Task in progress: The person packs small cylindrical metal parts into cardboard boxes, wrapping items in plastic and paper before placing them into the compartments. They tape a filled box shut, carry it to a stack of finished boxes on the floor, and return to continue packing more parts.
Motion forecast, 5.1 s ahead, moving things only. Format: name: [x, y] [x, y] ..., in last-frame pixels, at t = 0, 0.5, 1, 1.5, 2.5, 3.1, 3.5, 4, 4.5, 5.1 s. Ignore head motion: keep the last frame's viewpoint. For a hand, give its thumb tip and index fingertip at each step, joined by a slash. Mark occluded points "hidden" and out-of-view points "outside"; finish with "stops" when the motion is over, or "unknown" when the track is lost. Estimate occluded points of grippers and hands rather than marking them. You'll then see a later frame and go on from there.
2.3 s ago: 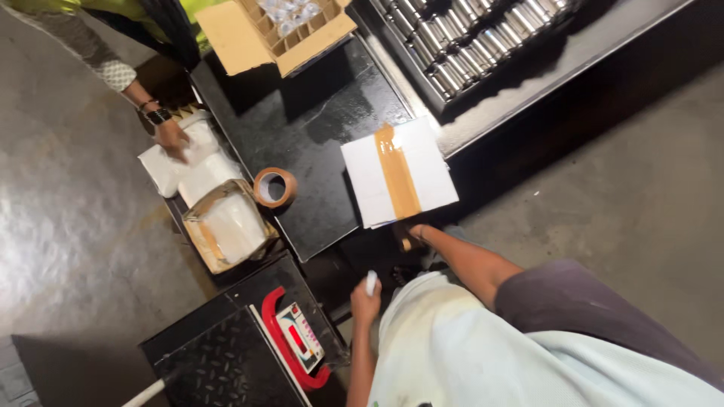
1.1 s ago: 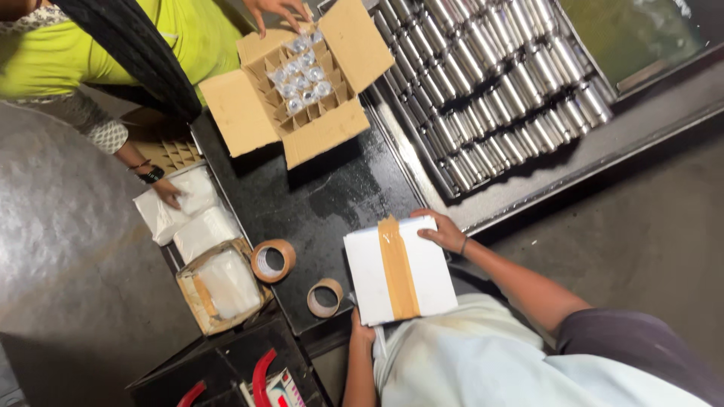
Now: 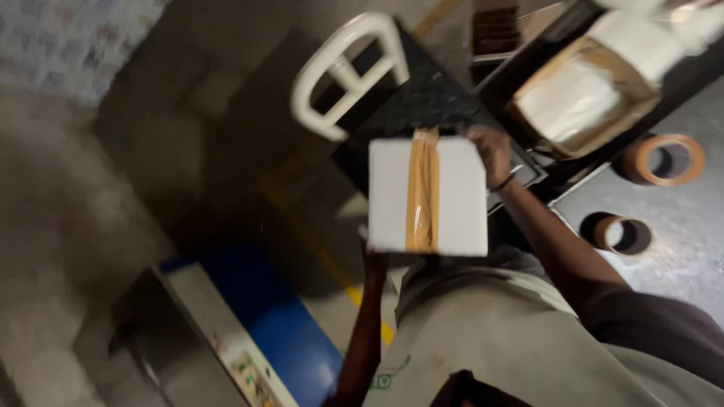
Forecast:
white taped carton: [428, 194] [427, 175] [420, 167] [447, 167] outside outside outside outside outside hidden
bunch of plastic bags: [363, 233] [346, 260] [319, 190] [375, 208] outside outside outside outside outside outside
left hand: [389, 232]/[380, 219] [358, 244]/[362, 240] [330, 180]/[335, 172] [394, 204]/[380, 193] outside outside outside outside outside outside
right hand: [480, 144]/[463, 144] [525, 130]/[519, 133] [429, 105]/[449, 116] [463, 88]/[436, 103] outside outside outside outside outside outside

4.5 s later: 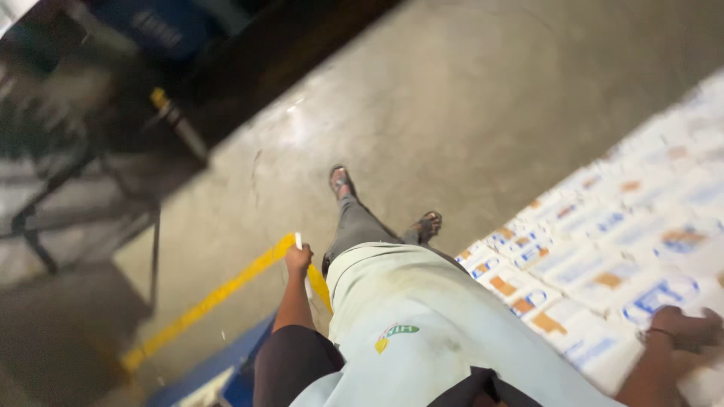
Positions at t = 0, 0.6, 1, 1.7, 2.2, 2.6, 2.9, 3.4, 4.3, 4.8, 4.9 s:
bunch of plastic bags: [299, 242] [176, 267] [135, 219] outside outside outside outside outside outside outside outside
left hand: [310, 236]/[314, 245] [177, 251]/[184, 254] [136, 204]/[143, 208] outside outside [2, 79]/outside outside outside outside outside outside
right hand: [670, 285]/[688, 278] [237, 148]/[239, 143] [117, 52]/[126, 53] outside outside [54, 44]/[39, 15] [32, 37]/[24, 13] [54, 23]/[59, 6] outside outside outside

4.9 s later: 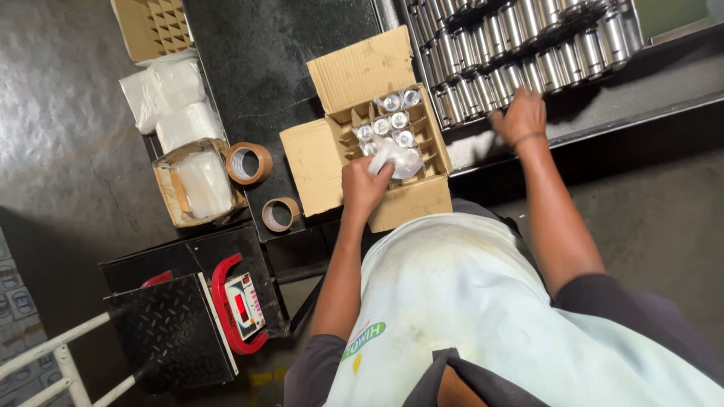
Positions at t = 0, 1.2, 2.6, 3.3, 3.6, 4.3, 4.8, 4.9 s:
bunch of plastic bags: [378, 164] [358, 210] [395, 171] [411, 191] [374, 200] [362, 220] [380, 190] [375, 174]
clear plastic bag: [402, 161] [387, 184] hidden hidden hidden hidden hidden hidden
clear plastic bag: hidden hidden [419, 153] [393, 143] [396, 177] [355, 179] stops
shiny metal cylinder: hidden hidden hidden [421, 147] [397, 178] [353, 180] [356, 184] [356, 185]
left hand: [394, 161]/[387, 162] [375, 189]/[362, 174] [402, 169]/[394, 167] [409, 189]/[408, 177] [373, 174]/[374, 170] [356, 203]/[361, 194] [378, 172]/[381, 161] [390, 158]/[392, 159]
right hand: [485, 114]/[508, 97] [404, 198]/[395, 164] [479, 137]/[496, 101] [439, 153]/[436, 162] [407, 167]/[399, 167] [363, 183]/[355, 175] [398, 156]/[400, 155] [427, 157]/[430, 142]

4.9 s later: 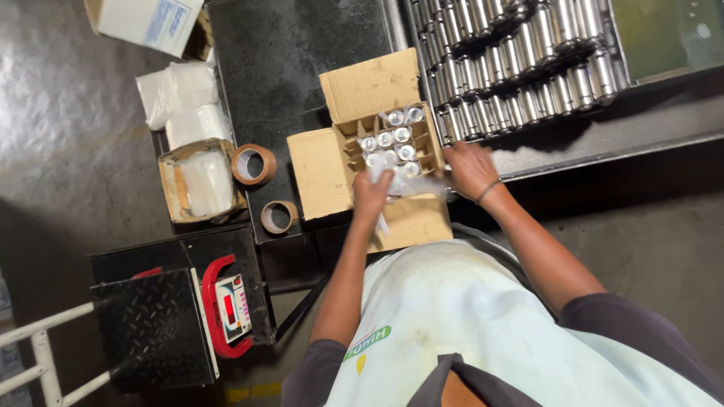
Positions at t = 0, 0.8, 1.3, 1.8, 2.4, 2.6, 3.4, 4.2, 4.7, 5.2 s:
bunch of plastic bags: [376, 187] [402, 170] [410, 213] [352, 219] [356, 190] [361, 188] [348, 203] [384, 192] [382, 177] [402, 174]
clear plastic bag: [413, 184] [423, 162] [410, 180] [397, 198] [401, 193] [400, 192] [404, 193] hidden hidden hidden
clear plastic bag: hidden hidden hidden hidden hidden hidden hidden [425, 187] [407, 177] [427, 176]
shiny metal cylinder: hidden [507, 131] [410, 183] [400, 198] stops
left hand: [392, 172]/[392, 174] [414, 164]/[411, 167] [411, 188]/[420, 180] [356, 193]/[358, 200] [368, 200]/[363, 189] [366, 200]/[360, 188] [376, 204]/[364, 193] [400, 172]/[403, 174] [394, 179]/[388, 175] [413, 172]/[408, 171]
right hand: [426, 172]/[431, 159] [525, 130]/[516, 140] [426, 179]/[420, 166] [411, 210]/[408, 185] [394, 197]/[409, 187] [397, 197]/[412, 187] [409, 194]/[414, 192] [430, 176]/[430, 175] [526, 128]/[559, 101] [562, 100]/[578, 106]

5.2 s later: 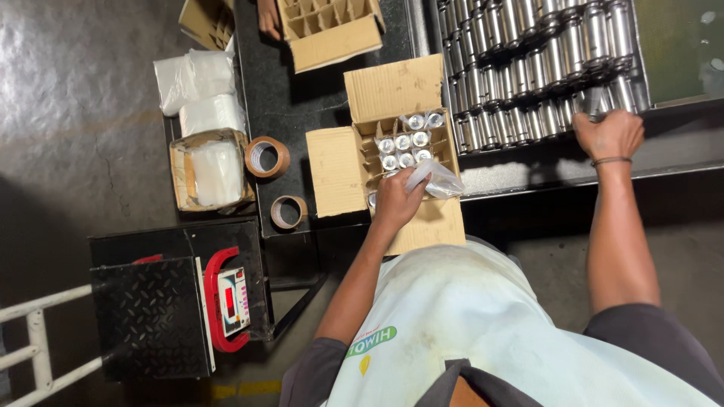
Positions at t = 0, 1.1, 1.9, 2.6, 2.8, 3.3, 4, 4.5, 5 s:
bunch of plastic bags: [416, 177] [379, 216] [406, 179] [419, 184] [427, 183] [411, 183] [399, 205] hidden hidden
clear plastic bag: [441, 181] [432, 195] hidden hidden hidden hidden hidden hidden hidden
clear plastic bag: hidden hidden [435, 192] [440, 171] [446, 170] [446, 198] [448, 188] stops
clear plastic bag: hidden hidden hidden hidden hidden hidden hidden [434, 192] [415, 169]
shiny metal cylinder: [595, 104] [429, 194] hidden hidden hidden hidden [429, 193] stops
shiny metal cylinder: hidden hidden [602, 106] [605, 103] [531, 131] [449, 199] [448, 188] stops
left hand: [428, 176]/[423, 175] [385, 192]/[389, 197] [425, 182]/[425, 182] [432, 185]/[426, 180] [438, 182]/[430, 179] [426, 165]/[433, 174] [406, 181]/[405, 181] [413, 179]/[416, 189] [405, 177]/[398, 189]
right hand: [578, 117]/[593, 124] [436, 205]/[440, 180] [446, 186]/[454, 176] [568, 123]/[596, 117] [548, 134]/[546, 147] [460, 188]/[448, 182] [454, 186]/[450, 173] [441, 184]/[445, 176] [542, 139]/[572, 114]

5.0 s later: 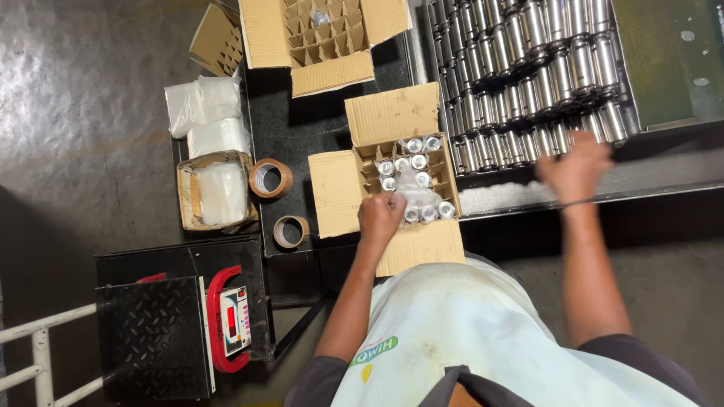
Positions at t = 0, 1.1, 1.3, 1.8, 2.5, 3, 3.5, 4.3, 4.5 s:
clear plastic bag: [414, 190] [426, 218] [395, 222] [385, 199] hidden hidden hidden hidden hidden
shiny metal cylinder: hidden [427, 219] [394, 220] [385, 199] [402, 211] [408, 216] [407, 214] [401, 212] [401, 212]
small stack of plastic bags: hidden hidden hidden [222, 191] [222, 191] [227, 191] [233, 184] stops
left hand: [405, 198]/[398, 210] [410, 208]/[417, 208] [359, 225]/[368, 233] [326, 232]/[336, 240] [252, 202]/[241, 182] [232, 200]/[229, 198] [244, 196]/[244, 200] [243, 194]/[245, 194] [250, 192]/[246, 194]
right hand: [537, 161]/[565, 137] [434, 214]/[427, 204] [405, 217]/[399, 209] [388, 199]/[379, 188] [395, 205]/[396, 201] [403, 208]/[405, 204] [402, 207]/[405, 205] [395, 205]/[398, 203] [395, 206]/[397, 204]

